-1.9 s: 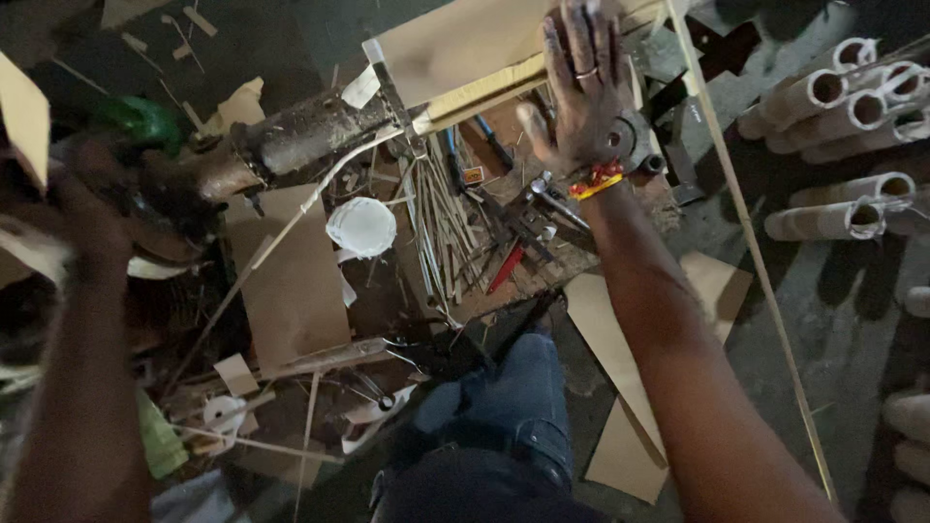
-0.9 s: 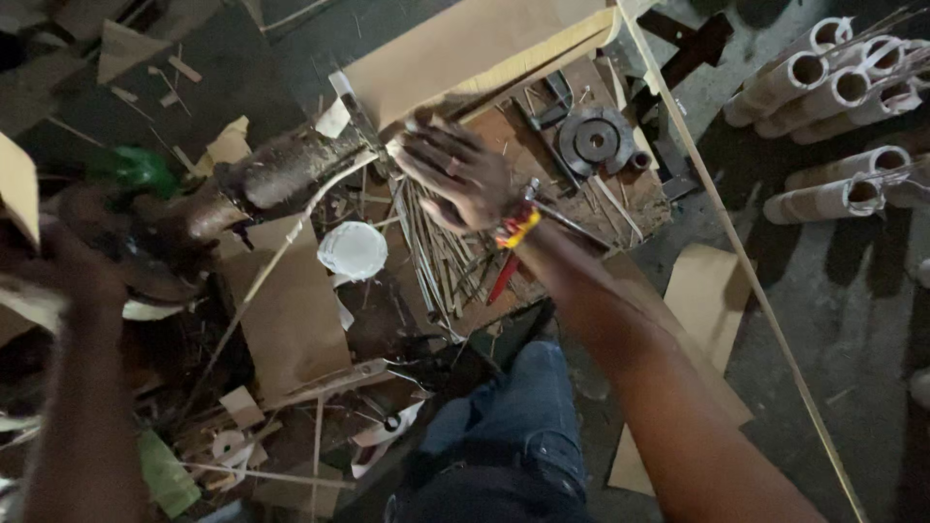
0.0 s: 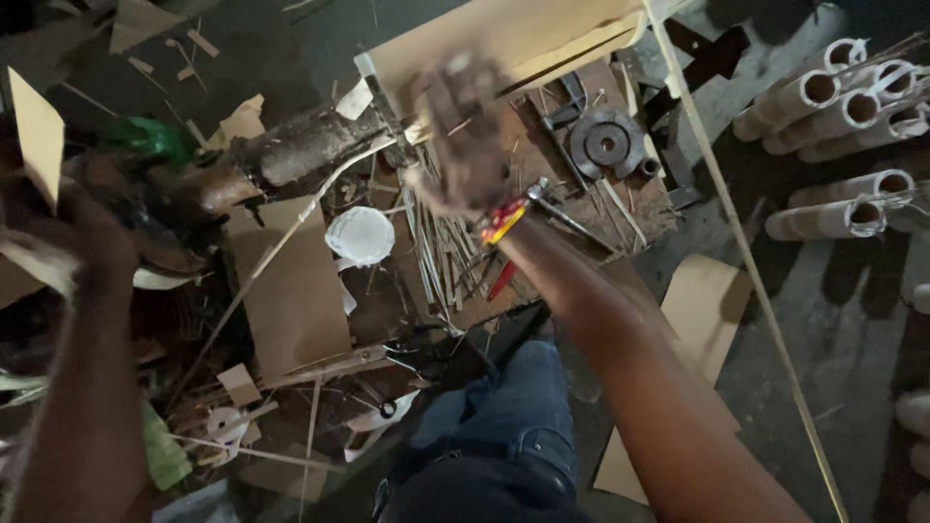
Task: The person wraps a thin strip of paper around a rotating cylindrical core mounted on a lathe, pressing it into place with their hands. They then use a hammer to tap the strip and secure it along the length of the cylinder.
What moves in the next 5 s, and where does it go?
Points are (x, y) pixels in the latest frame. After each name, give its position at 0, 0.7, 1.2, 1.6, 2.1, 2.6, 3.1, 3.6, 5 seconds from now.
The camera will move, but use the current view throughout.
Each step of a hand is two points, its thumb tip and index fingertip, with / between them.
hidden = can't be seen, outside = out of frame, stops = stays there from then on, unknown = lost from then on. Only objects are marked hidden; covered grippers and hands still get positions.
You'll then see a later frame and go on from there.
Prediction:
wide tan paper strip: (39, 138) (39, 150) (69, 159) (91, 165) (36, 171) outside outside outside outside
right hand: (420, 169)/(438, 90) (534, 84)/(565, 44) (371, 271)/(373, 237) (358, 270)/(356, 248) (425, 203)/(413, 197) (466, 133)/(488, 91) (484, 108)/(512, 65) (528, 81)/(578, 37) (410, 144)/(408, 125)

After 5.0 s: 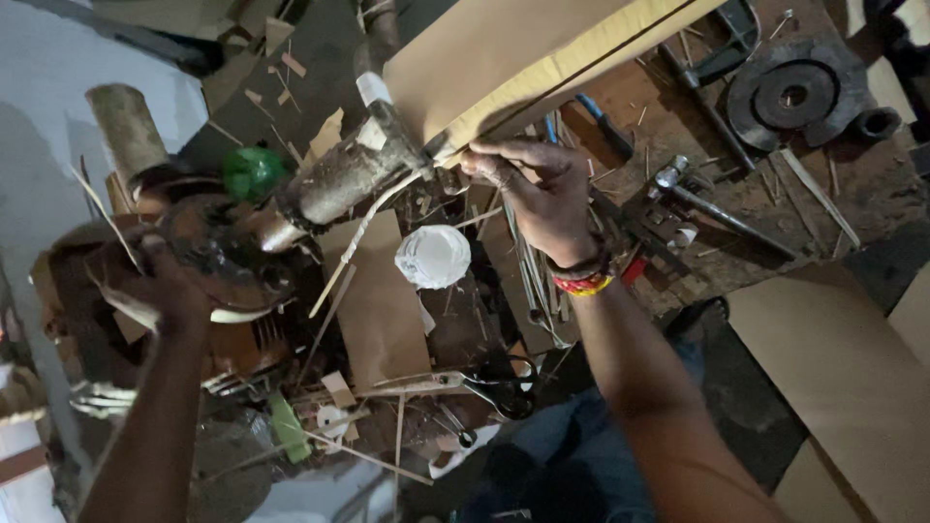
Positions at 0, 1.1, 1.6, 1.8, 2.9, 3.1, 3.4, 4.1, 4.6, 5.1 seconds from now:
wide tan paper strip: (116, 230) (101, 230) (107, 235) (97, 219) (131, 223) (180, 212) (580, 240) (589, 173) (603, 65) (615, 44)
left hand: (151, 245)/(151, 235) (145, 250)/(145, 240) (139, 257)/(130, 249) (144, 247)/(139, 239) (149, 262)/(137, 251) (191, 276)/(179, 265) (530, 275)/(534, 264) (610, 173)/(593, 159) (586, 115)/(579, 110) (552, 114)/(557, 105)
right hand: (477, 173)/(473, 152) (507, 128)/(552, 90) (547, 71)/(616, 14) (540, 90)/(613, 26) (588, 94)/(633, 11) (573, 172)/(611, 105) (632, 211)/(628, 143) (694, 187)/(734, 133) outside outside

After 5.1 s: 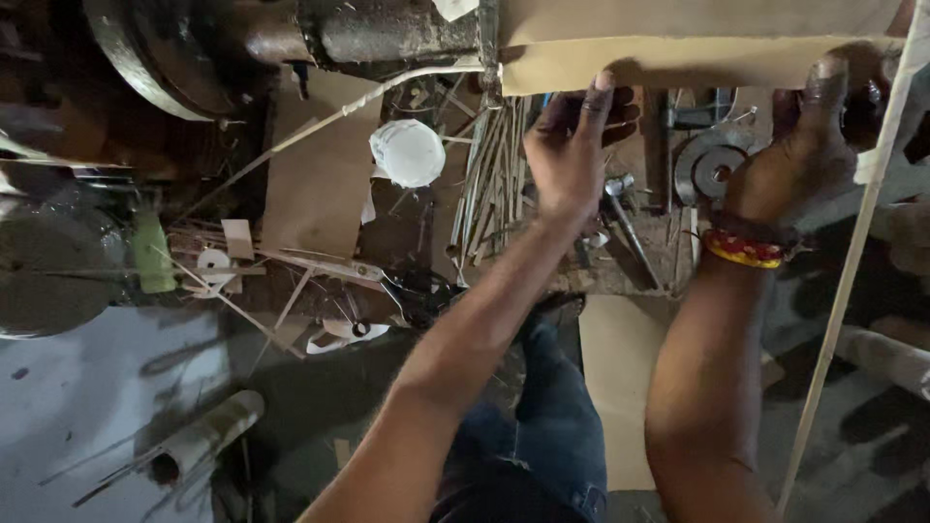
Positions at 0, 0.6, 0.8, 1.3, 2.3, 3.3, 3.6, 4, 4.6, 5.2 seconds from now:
wide tan paper strip: (683, 62) (676, 68) (671, 63) (714, 71) (723, 68) (707, 59) (710, 55) (710, 56) (707, 66) (703, 52)
left hand: (599, 89)/(602, 83) (590, 94)/(595, 92) (597, 101)/(588, 126) (680, 72)/(731, 19) (688, 80)/(720, 30) (685, 80)/(728, 21) (673, 73)/(726, 26) (682, 72)/(715, 27) (680, 77)/(713, 33) (666, 89)/(645, 24)
right hand: (836, 76)/(821, 66) (822, 83)/(834, 67) (816, 88)/(836, 66) (829, 81)/(837, 69) (815, 82)/(871, 69) (810, 90)/(836, 72) (826, 85)/(839, 68) (833, 85)/(828, 82) (825, 44)/(807, 66) (852, 33)/(814, 56)

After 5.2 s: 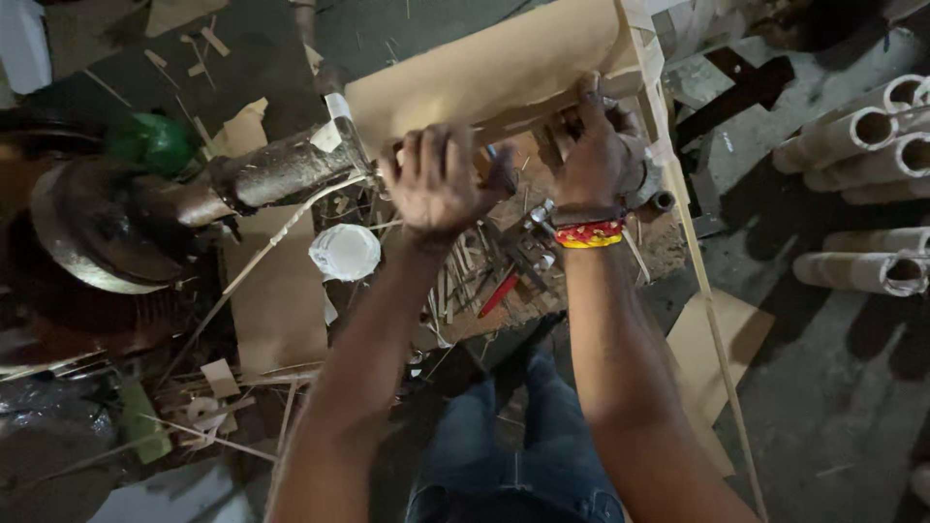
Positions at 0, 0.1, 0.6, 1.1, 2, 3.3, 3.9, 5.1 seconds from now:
wide tan paper strip: (511, 122) (520, 120) (513, 130) (505, 131) (515, 133) (533, 128) (520, 140) (545, 119)
paper-wrapped cylindrical core: (491, 78) (491, 78) (491, 78) (491, 78) (491, 78) (524, 100) (511, 108) (529, 109)
long thin paper-covered band: (702, 276) (702, 276) (702, 276) (676, 280) (676, 283) (689, 286) (678, 282) (677, 275)
left hand: (503, 153)/(466, 117) (530, 147)/(499, 85) (533, 137)/(549, 68) (530, 137)/(540, 74) (531, 141)/(548, 78) (538, 144)/(541, 82) (526, 142)/(527, 77) (579, 37)/(568, 29)
right hand: (593, 81)/(583, 100) (592, 85)/(580, 108) (621, 175)/(610, 172) (648, 146)/(603, 204) (656, 161)/(648, 163) (662, 155)/(637, 177) (647, 149)/(621, 167) (639, 118)/(619, 147)

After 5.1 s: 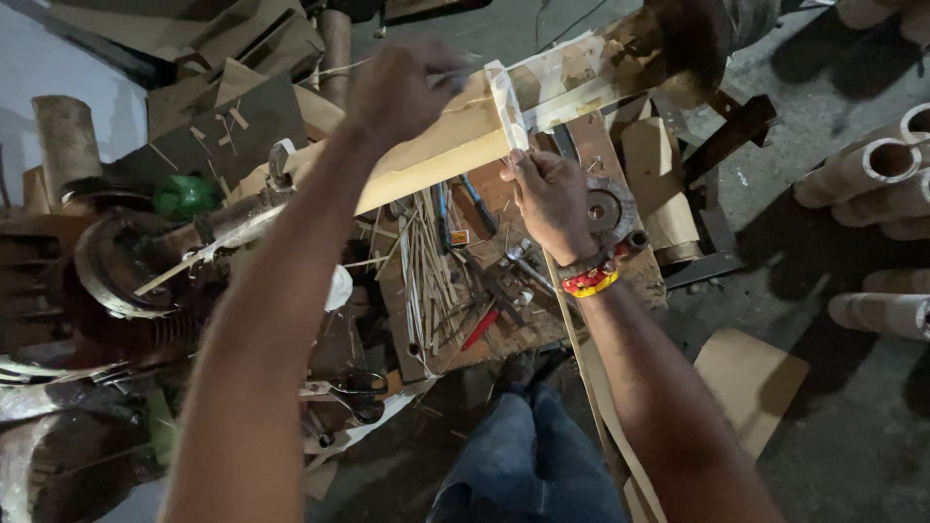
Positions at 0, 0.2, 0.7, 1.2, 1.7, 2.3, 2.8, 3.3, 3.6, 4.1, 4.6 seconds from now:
wide tan paper strip: (421, 163) (421, 163) (421, 163) (443, 139) hidden hidden hidden hidden hidden hidden hidden
paper-wrapped cylindrical core: (400, 145) (405, 145) (404, 141) (404, 143) (406, 148) (418, 152) (412, 151) (415, 124) (409, 138) (417, 148) (411, 152)
long thin paper-covered band: (561, 298) (568, 294) (574, 291) (582, 299) (577, 296) (589, 308) (589, 307) (579, 304) (572, 316) (566, 330) (560, 336)
left hand: (462, 86)/(460, 80) (500, 76)/(503, 62) (499, 79)/(506, 67) (491, 74)/(506, 49) (495, 61)/(494, 59) (511, 87)/(515, 69) (502, 82)/(501, 72) (448, 81)/(432, 82) (362, 116)/(351, 120) (382, 117)/(341, 98) (410, 148)/(374, 116)
right hand: (516, 153)/(506, 179) (519, 152)/(507, 175) (516, 151)/(503, 174) (522, 148)/(510, 168) (517, 138)/(505, 158) (519, 130)/(509, 153) (528, 143)/(517, 175) (539, 175)/(530, 182) (530, 178)/(526, 205) (523, 170)/(518, 198) (520, 161)/(517, 191)

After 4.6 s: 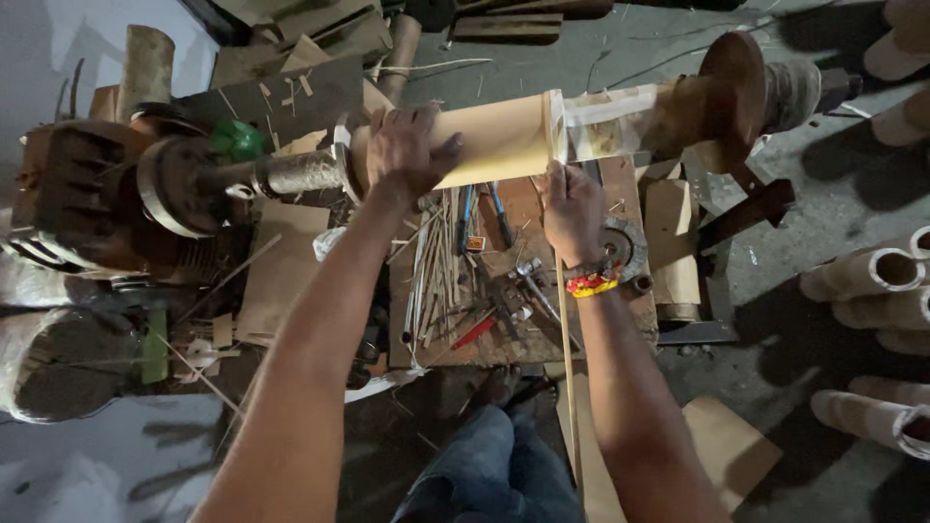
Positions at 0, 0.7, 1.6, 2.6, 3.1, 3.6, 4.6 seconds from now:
long thin paper-covered band: (564, 312) (565, 328) (554, 311) (497, 256) stops
left hand: (459, 140)/(434, 106) (440, 136)/(423, 102) (412, 213)/(405, 178) (427, 223)/(428, 182) (418, 206)/(407, 167) (407, 215)/(402, 174) (375, 181)/(376, 169)
right hand: (553, 170)/(545, 197) (560, 176)/(554, 199) (561, 163)/(565, 175) (420, 173)/(415, 152) (480, 171)/(504, 125) (415, 201)/(419, 152) (474, 194)/(515, 162)

